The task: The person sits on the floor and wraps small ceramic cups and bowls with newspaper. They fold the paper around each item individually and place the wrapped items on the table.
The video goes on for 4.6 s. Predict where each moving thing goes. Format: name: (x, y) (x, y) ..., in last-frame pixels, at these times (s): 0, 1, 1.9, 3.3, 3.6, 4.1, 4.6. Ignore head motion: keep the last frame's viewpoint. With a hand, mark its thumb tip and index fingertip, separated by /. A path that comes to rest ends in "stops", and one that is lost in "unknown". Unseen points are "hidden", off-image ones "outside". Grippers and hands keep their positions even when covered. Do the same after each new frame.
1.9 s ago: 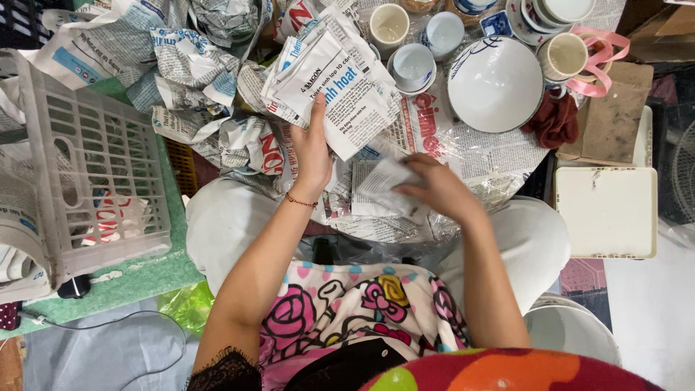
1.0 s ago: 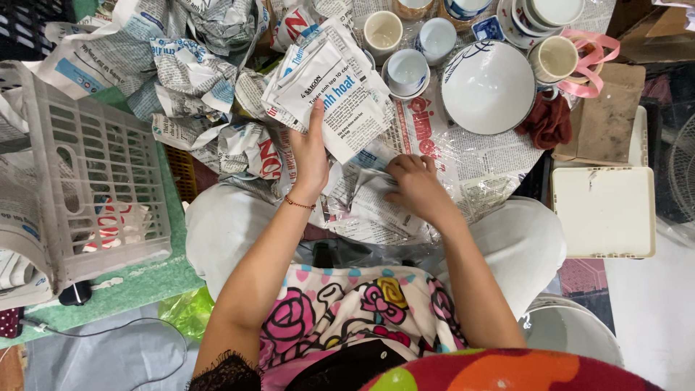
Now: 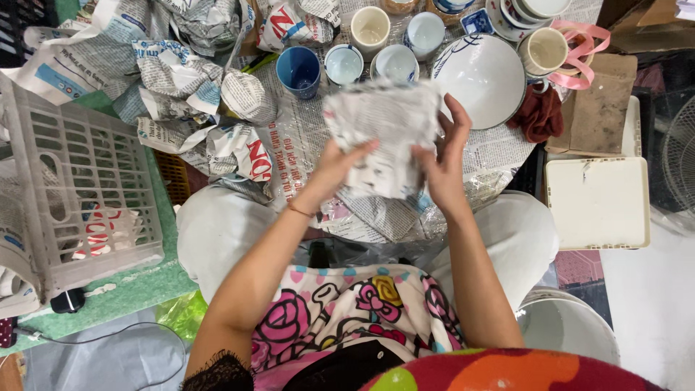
stack of folded newspaper pieces: (382, 136) (353, 147) (333, 146) (367, 156) stops
newspaper sheet with blue box: (386, 209) (494, 117) (374, 143) (379, 154) (385, 152) (366, 140) (366, 140)
left hand: (374, 143)/(371, 131) (335, 154)/(336, 147) (337, 146)/(352, 150) (372, 168)/(338, 139) (370, 162)/(371, 137) (366, 169)/(368, 139) (361, 171)/(358, 142)
right hand: (409, 145)/(450, 98) (500, 136)/(502, 123) (406, 185)/(379, 150) (351, 195)/(354, 155) (348, 199)/(356, 159) (370, 179)/(379, 145) (361, 178)/(368, 147)

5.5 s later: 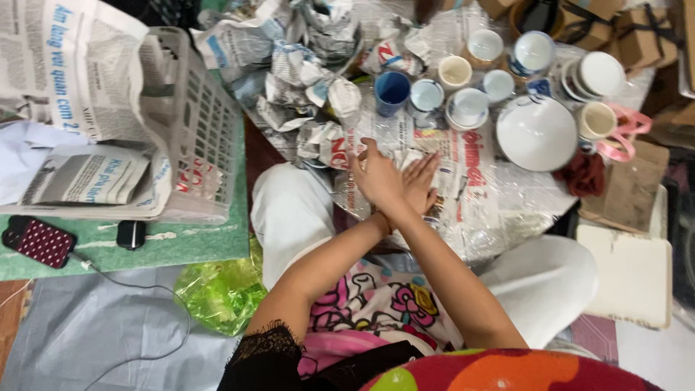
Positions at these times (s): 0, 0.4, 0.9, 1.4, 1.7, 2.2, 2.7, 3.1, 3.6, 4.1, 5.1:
newspaper sheet with red GON headline: (324, 147) (338, 147) (468, 184) (460, 176) (458, 178) (461, 172) (443, 207) (435, 223) (434, 222) (460, 199) (446, 186)
small pale blue floral bowl: hidden (343, 176) (484, 198) (477, 182) (476, 184) (483, 162) (499, 156) (473, 119) (431, 128) (443, 123) (443, 123)
left hand: (437, 188)/(438, 155) (443, 193)/(456, 174) (449, 211)/(453, 182) (464, 198)/(448, 149) (460, 184)/(450, 150) (460, 168)/(440, 149) (444, 155)/(440, 152) (457, 193)/(456, 182) (453, 188)/(453, 177) (448, 161)/(448, 165) (454, 179)/(455, 179)
right hand: (355, 160)/(367, 144) (363, 156)/(365, 153) (500, 191)/(489, 191) (468, 193)/(507, 147) (509, 180)/(530, 161) (469, 194)/(472, 181) (491, 186)/(495, 176) (475, 166)/(468, 146) (438, 155)/(431, 146) (489, 188)/(547, 149) (467, 177)/(498, 144)

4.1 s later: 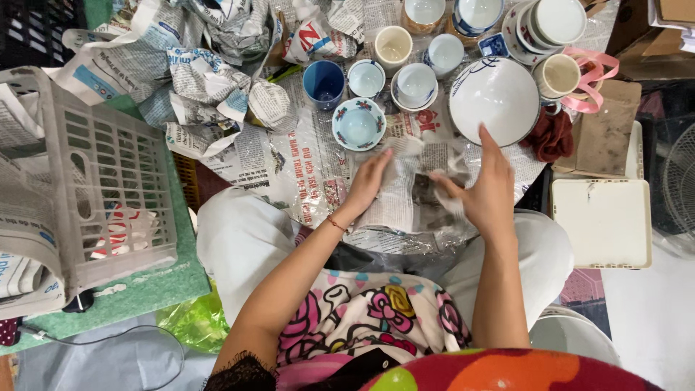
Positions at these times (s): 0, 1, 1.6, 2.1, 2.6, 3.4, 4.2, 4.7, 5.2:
newspaper sheet with red GON headline: (413, 187) (397, 175) (413, 178) (411, 175) (413, 172) (432, 155) (435, 128) (422, 121) (426, 127)
left hand: (387, 154)/(393, 151) (396, 173)/(402, 167) (395, 165)/(397, 166) (400, 170)/(400, 166) (403, 175)/(402, 167) (384, 150)/(398, 154) (391, 157)/(394, 166) (382, 152)/(391, 154) (387, 155)/(393, 155)
right hand: (430, 182)/(482, 128) (404, 175)/(431, 128) (431, 174)/(446, 144) (429, 173)/(433, 155) (446, 162)/(438, 161) (482, 144)/(477, 141) (498, 156)/(471, 138) (458, 160)/(470, 146) (475, 164)/(492, 152)

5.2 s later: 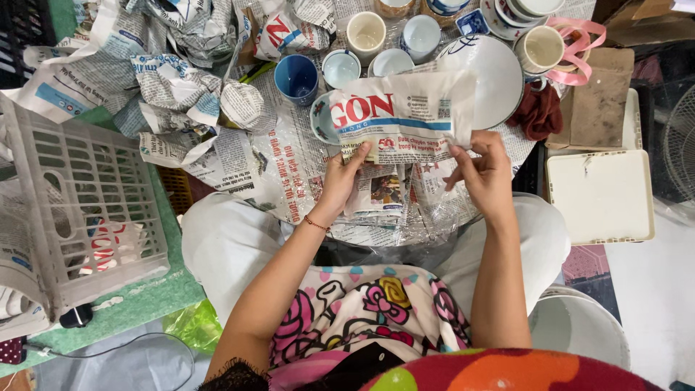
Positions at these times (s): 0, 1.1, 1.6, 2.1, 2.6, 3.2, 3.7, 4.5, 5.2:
newspaper sheet with red GON headline: (402, 116) (402, 108) (411, 132) (385, 160) (389, 156) (427, 139) (379, 178) (368, 177) (379, 160)
left hand: (365, 149)/(373, 148) (367, 148)/(375, 149) (329, 133)/(379, 141) (371, 162)/(375, 155) (364, 165)/(368, 150) (392, 191)/(395, 177) (349, 198)/(359, 189) (390, 187)/(383, 175) (396, 184)/(403, 153)
right hand: (455, 151)/(471, 138) (457, 141)/(484, 110) (440, 157)/(436, 155) (436, 191)/(400, 173) (414, 150)/(411, 148) (464, 121)/(450, 114) (376, 163)/(386, 132) (351, 137)/(350, 119) (257, 144)/(254, 92)

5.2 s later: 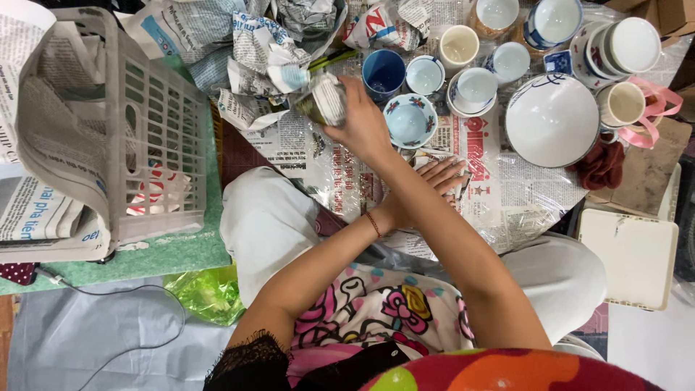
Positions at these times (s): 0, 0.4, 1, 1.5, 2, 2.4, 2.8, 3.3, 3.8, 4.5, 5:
white mug with dark lettering: (324, 100) (440, 167) (464, 190) (455, 185) (464, 197) (476, 202) (478, 197) (568, 182) (561, 185) (487, 147) (484, 133)
newspaper sheet with olive photo and teal patch: (324, 98) (433, 160) (455, 184) (453, 182) (463, 193) (471, 193) (470, 188) (445, 185) (416, 120) (416, 145) (434, 175)
left hand: (451, 201)/(466, 172) (438, 204)/(447, 187) (445, 214)/(445, 152) (443, 211)/(444, 163) (448, 218)/(450, 169) (442, 221)/(449, 167) (441, 219)/(447, 164) (435, 199)/(435, 157) (411, 157)/(422, 168) (413, 191)/(412, 172) (424, 202)/(424, 186)
right hand: (326, 129)/(341, 79) (427, 190)/(473, 132) (458, 215)/(492, 179) (496, 212)/(510, 191) (508, 202)/(512, 196) (483, 238)/(500, 189) (477, 229)/(496, 186) (588, 223)/(577, 171) (515, 202)/(524, 174) (472, 159)/(508, 133) (467, 156)/(503, 137)

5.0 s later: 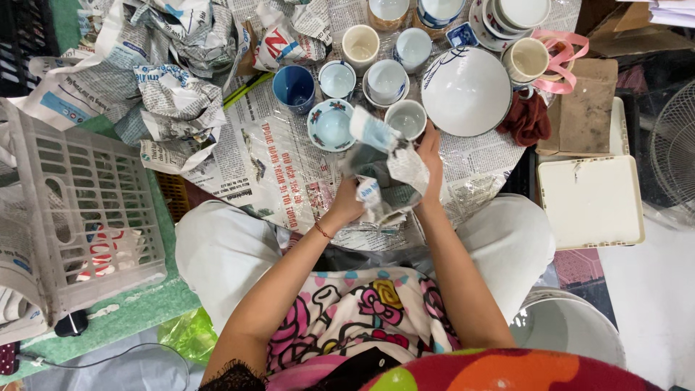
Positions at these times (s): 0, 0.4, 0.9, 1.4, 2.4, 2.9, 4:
newspaper sheet with olive photo and teal patch: (382, 168) (401, 173) (414, 172) (412, 180) (417, 169) (422, 184) (404, 184)
left hand: (380, 197)/(376, 181) (392, 197)/(379, 157) (367, 168)/(378, 147) (389, 192)/(384, 155) (371, 169)/(373, 145) (374, 169)/(383, 165) (363, 161)/(369, 151)
right hand: (399, 144)/(426, 118) (438, 173)/(460, 137) (448, 163)/(444, 152) (442, 175)/(434, 151) (467, 162)/(470, 168) (474, 173)/(479, 181) (461, 169)/(464, 180)

